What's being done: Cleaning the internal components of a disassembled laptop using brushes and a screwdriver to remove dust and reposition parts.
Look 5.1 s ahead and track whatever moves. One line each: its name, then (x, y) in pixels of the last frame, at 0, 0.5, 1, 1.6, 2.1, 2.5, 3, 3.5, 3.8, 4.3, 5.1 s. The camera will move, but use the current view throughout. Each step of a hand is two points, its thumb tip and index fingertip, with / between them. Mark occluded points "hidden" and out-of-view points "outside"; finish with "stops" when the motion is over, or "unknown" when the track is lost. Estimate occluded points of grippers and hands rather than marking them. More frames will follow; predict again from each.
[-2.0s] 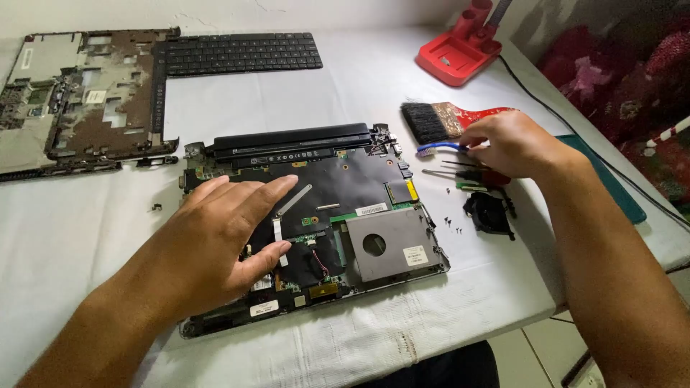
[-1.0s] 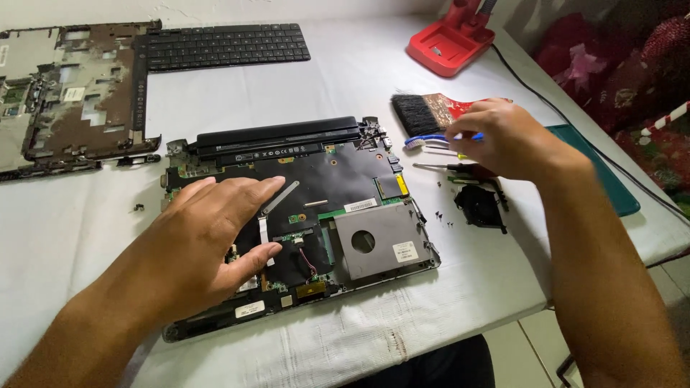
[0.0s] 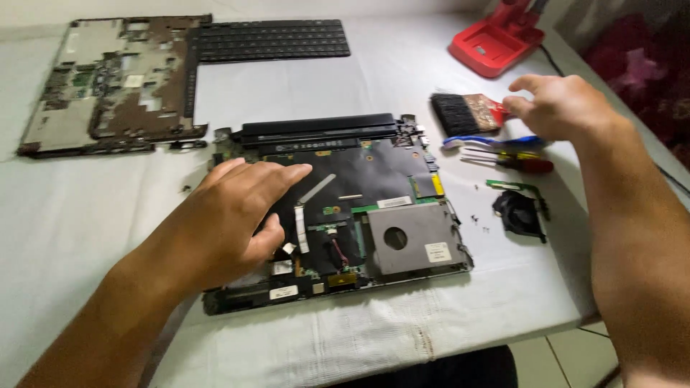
red-handled paintbrush: (482, 112) (490, 98) (445, 75) (458, 77) (410, 153) (358, 204) (377, 118) (418, 81) (432, 96) (468, 158) (243, 206)
left hand: (272, 219)/(307, 171) (303, 229)/(319, 208) (320, 267)/(341, 251) (318, 260)/(332, 256) (323, 258)/(319, 259) (257, 210)/(254, 193) (264, 228)/(251, 207) (264, 228)/(256, 201) (266, 229)/(260, 193) (265, 228)/(263, 184) (219, 190)/(209, 182)
right hand: (506, 100)/(512, 92) (501, 63)/(511, 93) (471, 73)/(495, 31) (490, 64)/(484, 38) (416, 167)/(430, 121) (380, 211)/(370, 172) (391, 114)/(398, 83) (428, 60)/(480, 6) (440, 84)/(463, 55) (463, 170)/(470, 128) (259, 238)/(249, 208)

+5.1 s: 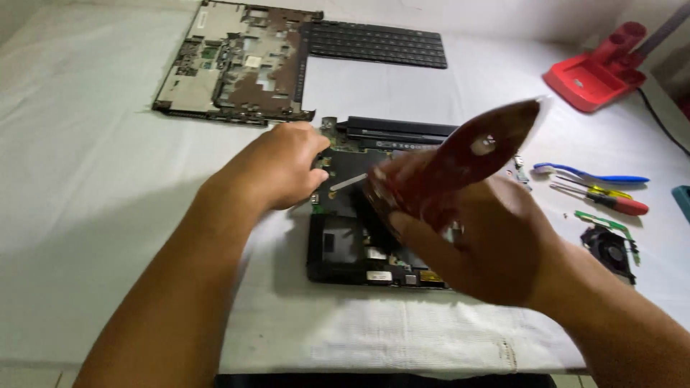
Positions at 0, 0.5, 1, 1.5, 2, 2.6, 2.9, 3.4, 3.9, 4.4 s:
red-handled paintbrush: (404, 189) (343, 218) (345, 225) (422, 244) (326, 159) (350, 97) (357, 97) (569, 106) (576, 122) (564, 138)
left hand: (323, 174)/(313, 165) (323, 175)/(316, 166) (310, 170)/(333, 123) (306, 167)/(329, 135) (274, 154)/(312, 86) (275, 133)/(306, 85) (287, 131)/(314, 92) (360, 180)/(360, 150) (374, 197)/(369, 158) (418, 242)/(424, 222)
right hand: (404, 220)/(389, 192) (350, 241)/(334, 218) (359, 234)/(352, 196) (422, 267)/(428, 248) (334, 151)/(336, 123) (351, 86)/(366, 58) (350, 89)/(363, 52) (571, 99)/(608, 70) (586, 119)/(606, 118) (569, 126)/(604, 130)

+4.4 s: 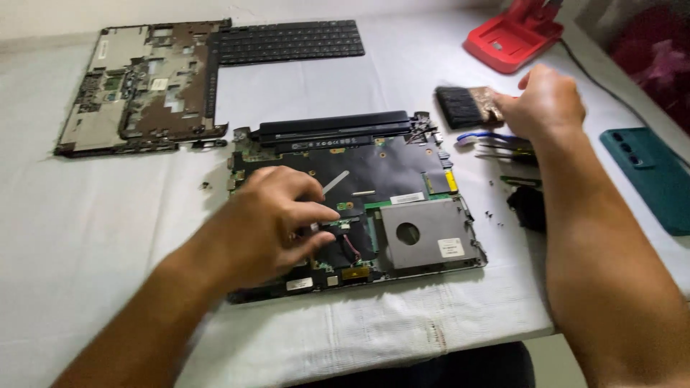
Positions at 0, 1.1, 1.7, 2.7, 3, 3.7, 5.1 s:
blue toothbrush: (498, 137) (498, 137) (498, 137) (508, 138) (504, 84) (401, 160) (378, 182)
long black laptop speaker bar with wire: (300, 283) (319, 281) (298, 246) (338, 172) (336, 171) (292, 180) (301, 181)
left hand: (331, 243)/(337, 221) (341, 240)/(337, 246) (330, 278)/(325, 231) (322, 196)/(326, 211) (306, 189)/(326, 204) (264, 215)/(263, 201) (280, 218)/(280, 194)
right hand: (487, 92)/(522, 89) (362, 264)/(382, 252) (369, 218)/(386, 233) (520, 145)/(510, 142) (502, 98)/(508, 93) (406, 174)/(409, 155) (381, 201)/(385, 190)

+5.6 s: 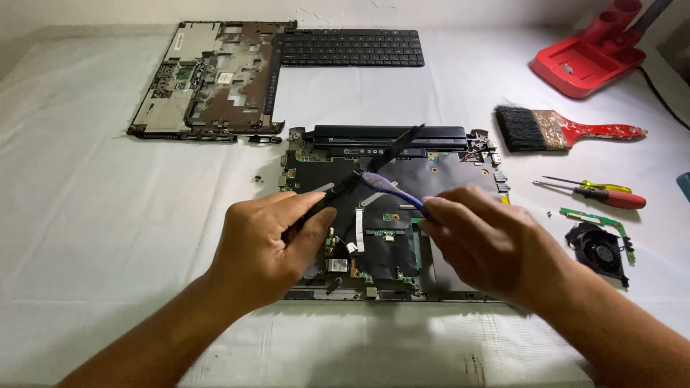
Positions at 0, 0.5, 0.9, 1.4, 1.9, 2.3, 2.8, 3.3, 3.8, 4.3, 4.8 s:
blue toothbrush: (420, 206) (412, 207) (389, 228) (385, 228) (383, 223) (400, 213) (406, 224) (412, 224) (413, 223) (408, 211) (366, 251)
long black laptop speaker bar with wire: (347, 185) (348, 191) (346, 207) (355, 209) (349, 207) (309, 202) (335, 219) (331, 213) (326, 214) (316, 228) (310, 229)
left hand: (329, 219)/(328, 193) (334, 223)/(333, 202) (339, 228)/(340, 208) (346, 235)/(334, 249) (340, 229)/(344, 226) (300, 213)/(315, 188) (329, 239)/(352, 217) (322, 229)/(345, 201) (319, 233)/(337, 200) (294, 202)/(354, 175) (282, 190)/(359, 177)
right hand: (427, 227)/(430, 210) (418, 235)/(425, 225) (398, 250)/(400, 232) (399, 253)/(396, 226) (407, 244)/(406, 242) (411, 241)/(413, 220) (421, 246)/(424, 221) (431, 247)/(427, 216) (424, 249)/(423, 222) (431, 228)/(430, 203) (394, 255)/(400, 239)

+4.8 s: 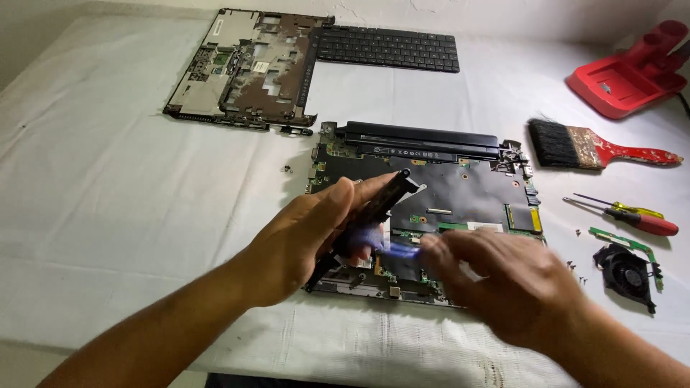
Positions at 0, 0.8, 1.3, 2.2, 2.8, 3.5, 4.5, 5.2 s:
blue toothbrush: (413, 252) (390, 282) (386, 293) (388, 304) (387, 297) (420, 246) (413, 265) (442, 219)
long black laptop speaker bar with wire: (358, 224) (345, 200) (337, 198) (353, 231) (342, 244) (349, 250) (343, 257) (349, 249)
left hand: (345, 183)/(404, 178) (341, 183)/(361, 173) (334, 176)/(348, 169) (373, 215)/(362, 194) (368, 198)/(358, 204) (363, 192)/(356, 225) (370, 199)/(373, 234) (364, 200)/(352, 221)
right hand: (433, 259)/(440, 244) (423, 280)/(401, 268) (416, 286)/(396, 278) (409, 288)/(397, 283) (420, 288)/(400, 269) (438, 253)/(431, 234) (429, 268)/(421, 250) (454, 234)/(453, 216)

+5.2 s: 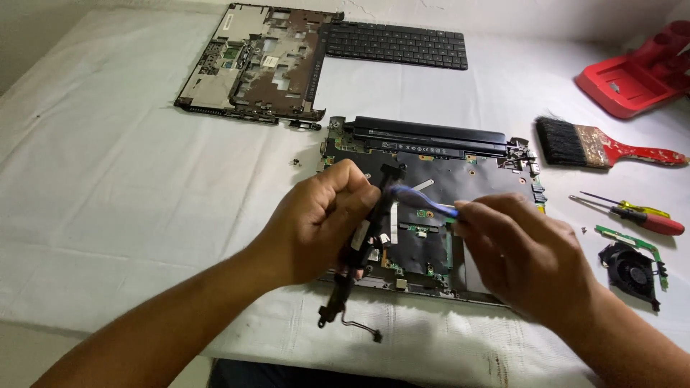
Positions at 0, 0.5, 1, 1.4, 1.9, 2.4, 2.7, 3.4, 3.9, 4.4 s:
blue toothbrush: (451, 211) (469, 200) (463, 209) (460, 202) (422, 231) (441, 220) (411, 250) (391, 294) (449, 230) (601, 176)
long black laptop speaker bar with wire: (359, 239) (361, 244) (365, 238) (362, 241) (350, 234) (353, 231) (356, 233) (348, 215) (339, 243) (340, 222)
left hand: (375, 191)/(362, 212) (381, 209)/(374, 222) (382, 217)/(371, 225) (380, 209)/(369, 223) (372, 183)/(382, 184) (370, 181)/(383, 212) (370, 180)/(381, 210) (350, 161)/(357, 185) (366, 185)/(355, 192) (347, 169)/(361, 187)
right hand: (462, 227)/(462, 209) (477, 219)/(474, 203) (474, 228)/(462, 205) (474, 222)/(468, 198) (441, 247)/(432, 223) (451, 236)/(449, 210) (431, 259)/(423, 238) (408, 287)/(408, 273) (474, 232)/(470, 221) (624, 178)/(600, 179)

